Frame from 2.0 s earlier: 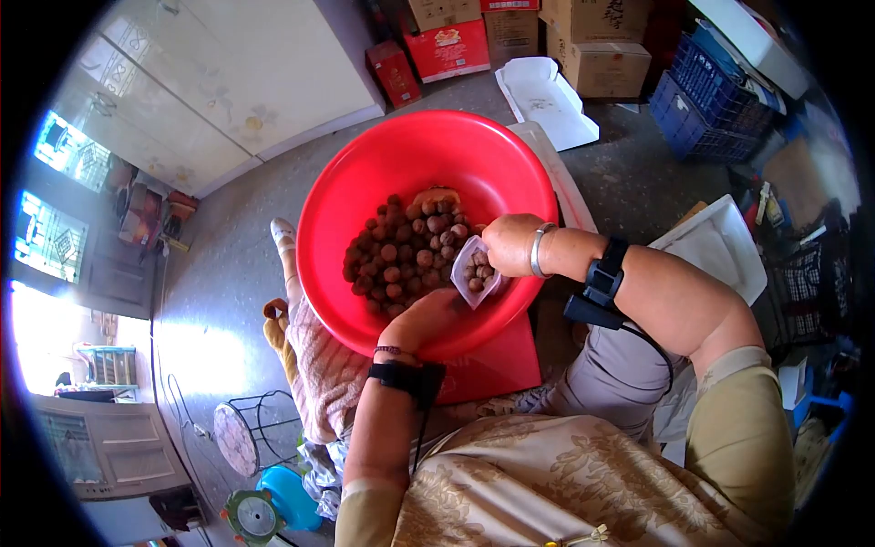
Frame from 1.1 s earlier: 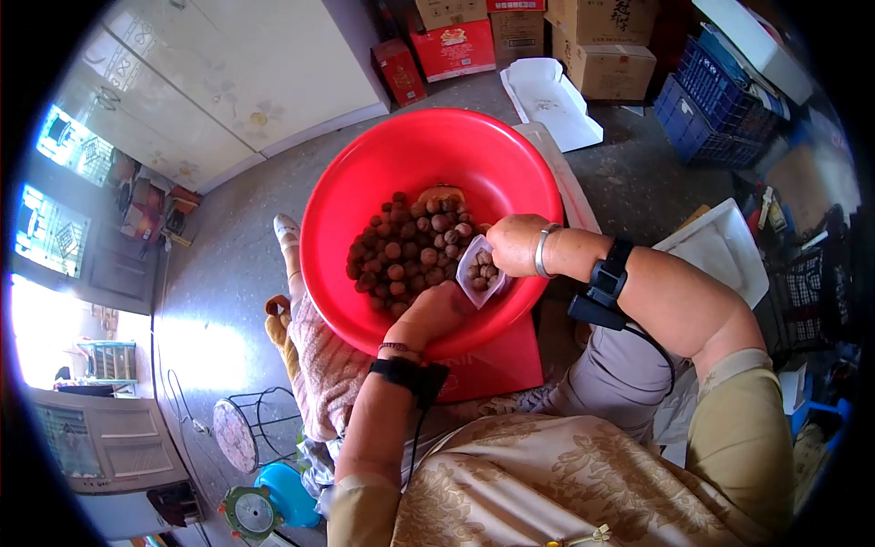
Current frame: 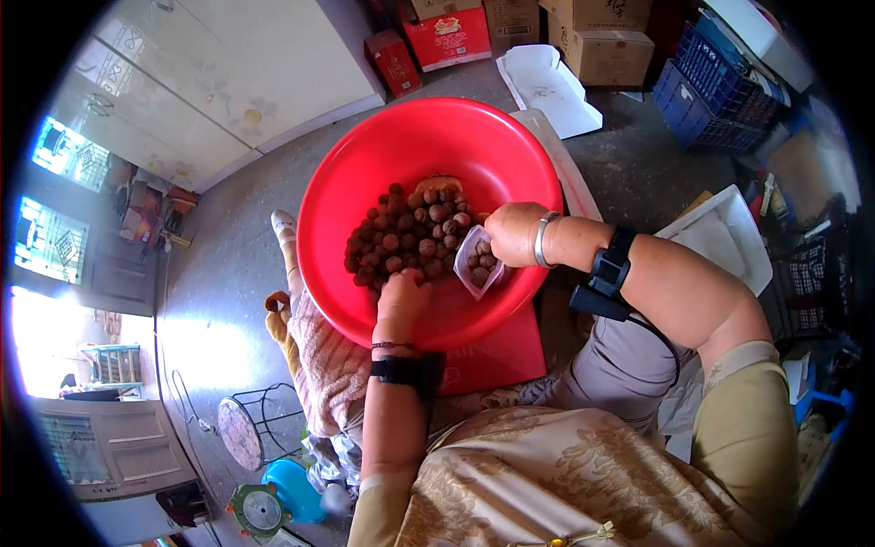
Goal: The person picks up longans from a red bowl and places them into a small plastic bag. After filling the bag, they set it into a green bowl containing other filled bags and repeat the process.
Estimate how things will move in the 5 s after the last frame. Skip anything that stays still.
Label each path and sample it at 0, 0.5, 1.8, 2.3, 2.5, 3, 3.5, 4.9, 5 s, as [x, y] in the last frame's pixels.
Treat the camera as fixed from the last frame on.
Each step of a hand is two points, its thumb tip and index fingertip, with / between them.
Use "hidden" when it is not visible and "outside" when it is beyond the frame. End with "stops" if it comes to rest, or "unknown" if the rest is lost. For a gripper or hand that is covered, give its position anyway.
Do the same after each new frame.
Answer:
brown longan: hidden hidden hidden hidden [448, 252] [452, 229] hidden hidden hidden
left hand: [428, 282]/[419, 277] [427, 294]/[409, 288] [449, 312]/[450, 295] [451, 273]/[441, 265] [441, 253]/[445, 249] [439, 256]/[441, 231] [475, 287]/[483, 272] [457, 257]/[450, 254] [454, 255]/[448, 258]

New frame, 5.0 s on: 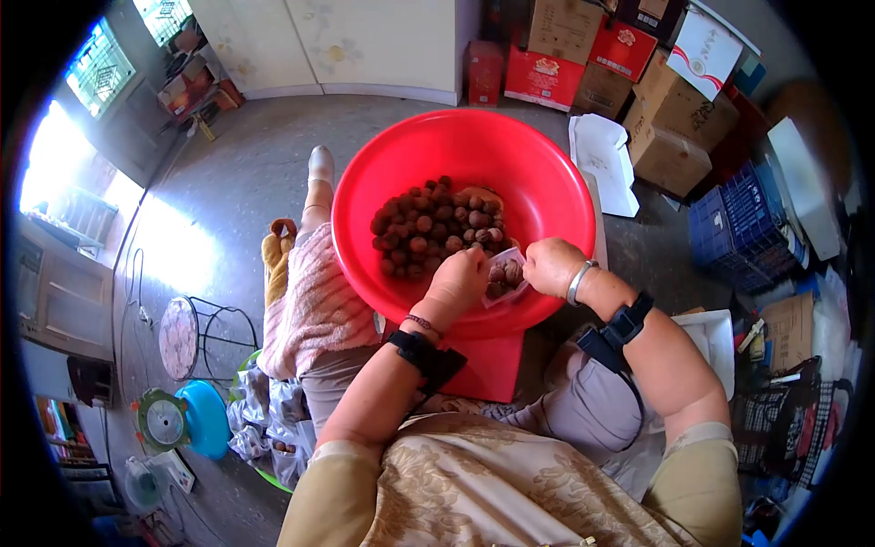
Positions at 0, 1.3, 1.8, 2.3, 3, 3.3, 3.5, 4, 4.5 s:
small plastic bag of longans: [503, 276] [189, 351] [196, 455] [230, 475] [259, 471] [281, 477] [290, 461] [244, 438] [239, 459]
left hand: [488, 260]/[480, 260] [195, 329]/[189, 330] [181, 451]/[183, 449] [211, 471]/[211, 467] [248, 465]/[249, 459] [269, 462]/[271, 450] [276, 457]/[276, 444] [229, 438]/[229, 433] [218, 461]/[217, 459]
right hand: [531, 266]/[535, 264] [513, 241]/[525, 249] [531, 236]/[544, 239] [539, 243]/[550, 244] [537, 243]/[548, 244] [535, 246]/[546, 246] stops

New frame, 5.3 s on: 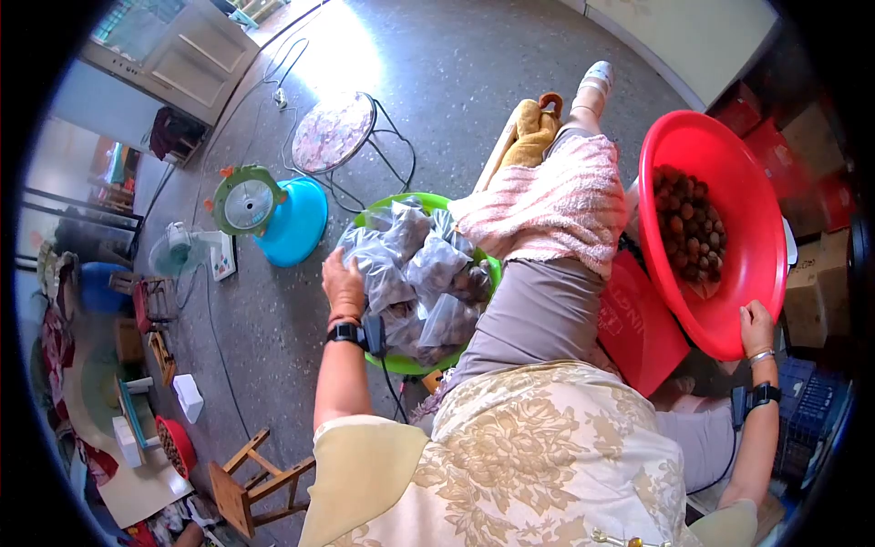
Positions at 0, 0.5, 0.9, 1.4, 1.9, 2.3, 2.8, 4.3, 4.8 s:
small plastic bag of longans: [376, 276] [355, 269] [357, 262] [357, 262] [357, 262] [357, 262] [357, 262] hidden hidden
left hand: [355, 255]/[342, 245] [395, 272]/[373, 253] [414, 238]/[388, 210] [419, 224]/[400, 209] [433, 224]/[410, 204] [464, 276]/[445, 236] [470, 265]/[458, 235] [566, 255]/[582, 240] [577, 266]/[593, 253]
right hand: [745, 305]/[750, 310] [743, 305]/[749, 311] [740, 306]/[746, 310] [737, 305]/[742, 309] [735, 306]/[741, 309] [735, 306]/[741, 308] [730, 306]/[736, 308] [811, 405]/[808, 412] [733, 459]/[728, 468]

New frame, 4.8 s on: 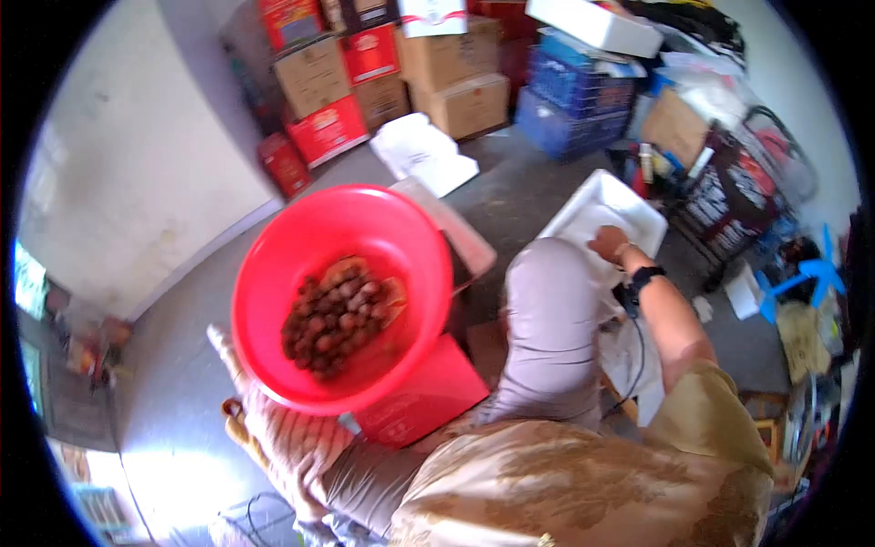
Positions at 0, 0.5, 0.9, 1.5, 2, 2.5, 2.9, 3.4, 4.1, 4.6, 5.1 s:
small plastic bag of longans: hidden hidden [473, 168] [350, 295] [360, 285] [370, 289] [368, 291] [376, 300] [389, 311] [377, 306] [365, 294]
brown longan: hidden hidden hidden hidden hidden hidden [329, 295] [354, 304] [387, 316] stops
left hand: [325, 478]/[316, 464] [272, 511]/[247, 509] [280, 368]/[275, 355] [346, 302]/[349, 306] [354, 307]/[349, 310] [390, 353]/[392, 352] [323, 291]/[330, 292] [375, 298]/[357, 285] [293, 321]/[288, 315] [263, 355]/[234, 337] [303, 379]/[273, 373]
right hand: [586, 240]/[598, 241] [594, 223]/[599, 222] [481, 178]/[483, 181] [366, 277]/[370, 274] [371, 259]/[376, 260] [378, 268]/[385, 264] [379, 273]/[385, 270] [383, 274]/[388, 272] [399, 283]/[400, 282] [390, 283]/[395, 283] [379, 278]/[390, 283]

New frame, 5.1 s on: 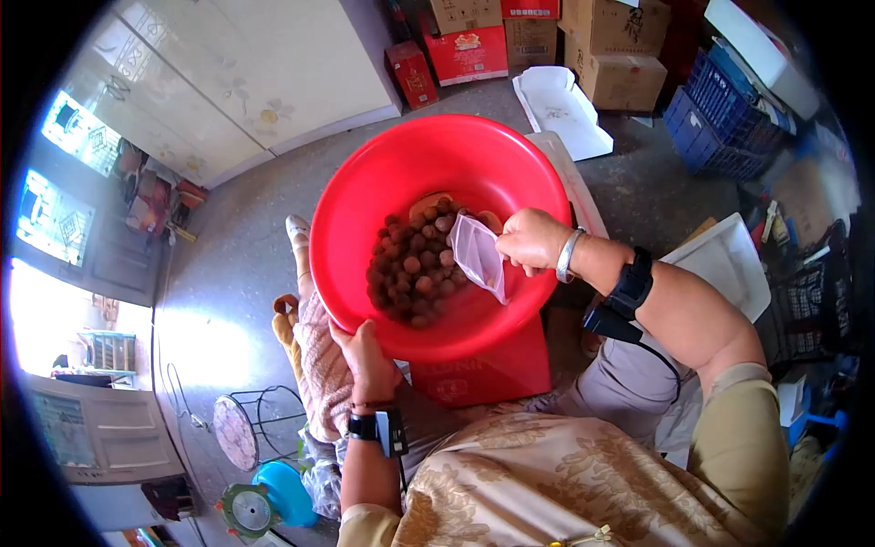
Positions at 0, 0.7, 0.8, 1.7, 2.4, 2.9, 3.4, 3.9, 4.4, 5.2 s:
small plastic bag of longans: [479, 256] [483, 262] [483, 263] [486, 259] [487, 258] [488, 258] [490, 260] [490, 260] [498, 253] [487, 273]
left hand: [373, 317]/[342, 299] [368, 333]/[354, 310] [394, 317]/[388, 299] [463, 251]/[449, 234] [441, 282]/[438, 269] [439, 281]/[429, 273] [447, 258]/[435, 239] [474, 265]/[469, 236] [427, 256]/[424, 248] [468, 267]/[464, 270]
right hand: [502, 245]/[511, 254] [505, 253]/[516, 265] [504, 254]/[515, 264] [504, 249]/[507, 248] [508, 249]/[515, 250] [510, 248]/[516, 249] [505, 245]/[515, 247] [504, 242]/[512, 246] [517, 243]/[521, 241] [519, 259]/[534, 262]

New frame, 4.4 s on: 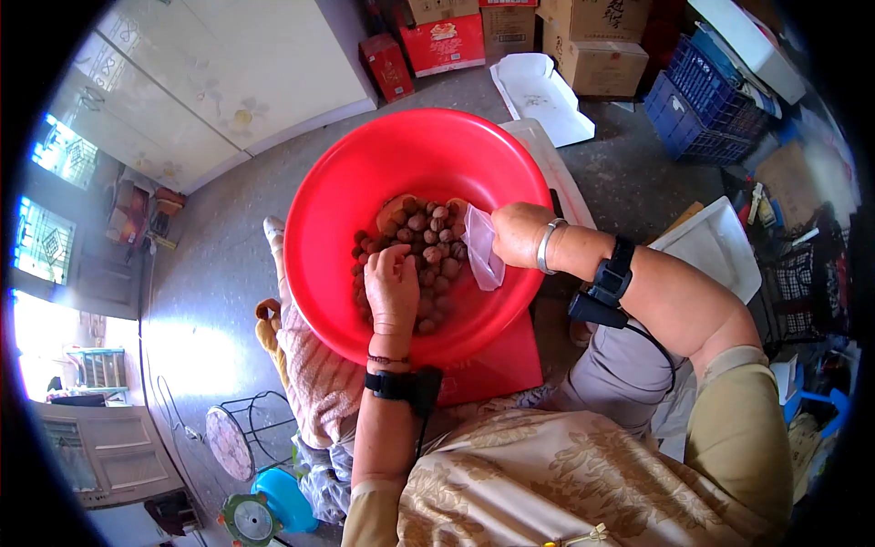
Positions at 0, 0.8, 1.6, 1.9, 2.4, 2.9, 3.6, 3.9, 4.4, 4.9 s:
small plastic bag of longans: [483, 248] [472, 269] [481, 266] [480, 268] stops
brown longan: hidden hidden hidden hidden hidden hidden hidden hidden [423, 275] [465, 259]
left hand: [409, 254]/[405, 245] [452, 263]/[448, 267] [421, 294]/[419, 285] [423, 298]/[421, 289] [441, 259]/[434, 241] [433, 258]/[424, 245] [442, 316]/[431, 306] [443, 311]/[432, 306] [438, 271]/[427, 269] [458, 267]/[456, 247]
right hand: [502, 236]/[507, 233] [506, 253]/[521, 256] [500, 232]/[505, 234] [499, 238]/[505, 234] [499, 242]/[505, 239] stops

